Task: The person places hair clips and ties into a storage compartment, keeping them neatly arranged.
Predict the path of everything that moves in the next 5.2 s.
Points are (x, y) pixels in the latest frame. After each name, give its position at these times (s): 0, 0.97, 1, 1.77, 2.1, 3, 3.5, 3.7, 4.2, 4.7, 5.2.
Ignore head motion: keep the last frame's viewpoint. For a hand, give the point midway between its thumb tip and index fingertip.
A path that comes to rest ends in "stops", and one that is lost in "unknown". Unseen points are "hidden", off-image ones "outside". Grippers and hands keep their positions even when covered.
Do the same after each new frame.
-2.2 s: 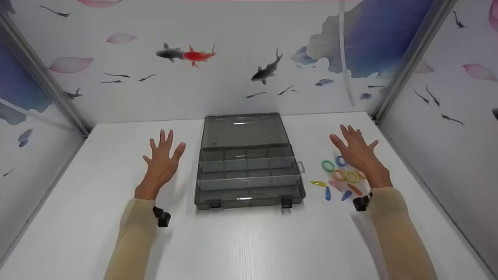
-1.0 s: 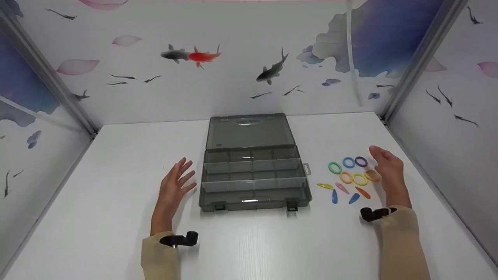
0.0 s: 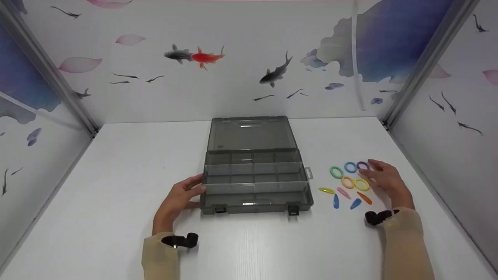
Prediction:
purple hair tie: (363, 166) (361, 165) (361, 165) (363, 150) (357, 141) (303, 132) (270, 129) (260, 132) (237, 142) (223, 151) (218, 157)
right hand: (367, 165) (365, 166) (365, 166) (366, 152) (358, 143) (304, 135) (272, 133) (262, 135) (239, 144) (227, 153) (221, 160)

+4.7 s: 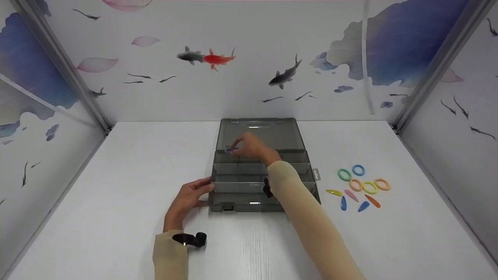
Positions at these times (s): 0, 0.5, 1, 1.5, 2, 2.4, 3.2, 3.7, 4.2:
purple hair tie: (232, 150) (227, 156) (224, 166) stops
right hand: (236, 153) (229, 159) (228, 157) (244, 148) (273, 148) (300, 149) (350, 144) (366, 155) (361, 165)

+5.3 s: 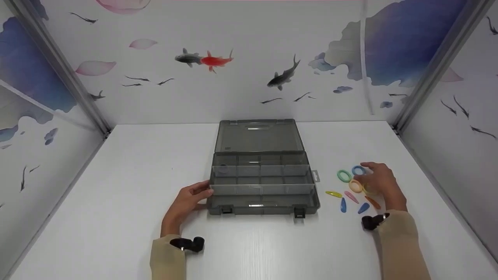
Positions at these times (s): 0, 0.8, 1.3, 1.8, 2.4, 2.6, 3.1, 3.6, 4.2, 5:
blue hair tie: (359, 171) (356, 172) (355, 173) (356, 170) (352, 163) (349, 162) (331, 159) (318, 160) (292, 154) (253, 151)
right hand: (360, 171) (359, 173) (359, 175) (359, 172) (353, 166) (350, 164) (332, 162) (320, 162) (295, 158) (256, 155)

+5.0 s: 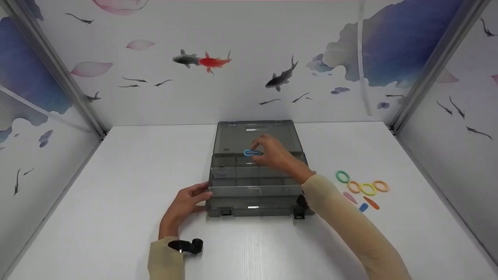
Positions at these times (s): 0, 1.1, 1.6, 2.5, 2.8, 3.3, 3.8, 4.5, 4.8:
blue hair tie: (252, 152) (234, 153) (232, 161) (233, 164) (233, 167) stops
right hand: (255, 156) (239, 156) (237, 163) (238, 165) (236, 162) (242, 153) (268, 152) (305, 154) (321, 151)

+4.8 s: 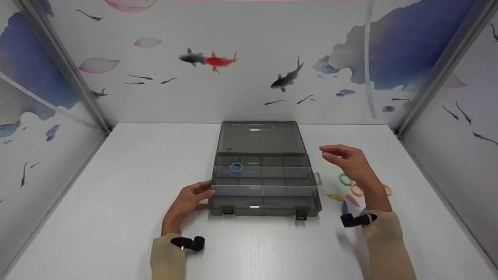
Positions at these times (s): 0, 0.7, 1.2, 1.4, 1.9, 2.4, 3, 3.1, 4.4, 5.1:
green hair tie: (345, 180) (345, 180) (345, 180) (345, 180) (345, 180) (345, 178) (344, 176) (344, 176) (324, 160) (301, 162)
right hand: (325, 153) (345, 158) (349, 167) (348, 171) (346, 177) (346, 179) (346, 178) (346, 177) (324, 161) (302, 164)

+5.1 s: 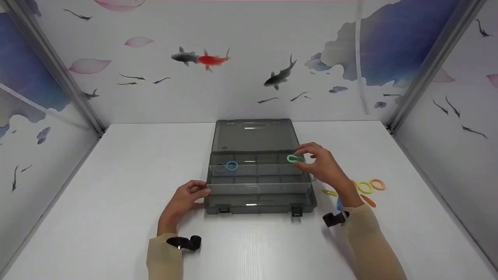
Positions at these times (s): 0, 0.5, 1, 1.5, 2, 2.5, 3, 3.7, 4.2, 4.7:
green hair tie: (295, 159) (271, 154) (254, 152) (248, 151) (246, 156) (243, 160) (242, 161) (244, 164) stops
right hand: (297, 161) (273, 158) (257, 155) (252, 154) (251, 158) (248, 161) (247, 162) (247, 161) (249, 158) (267, 159)

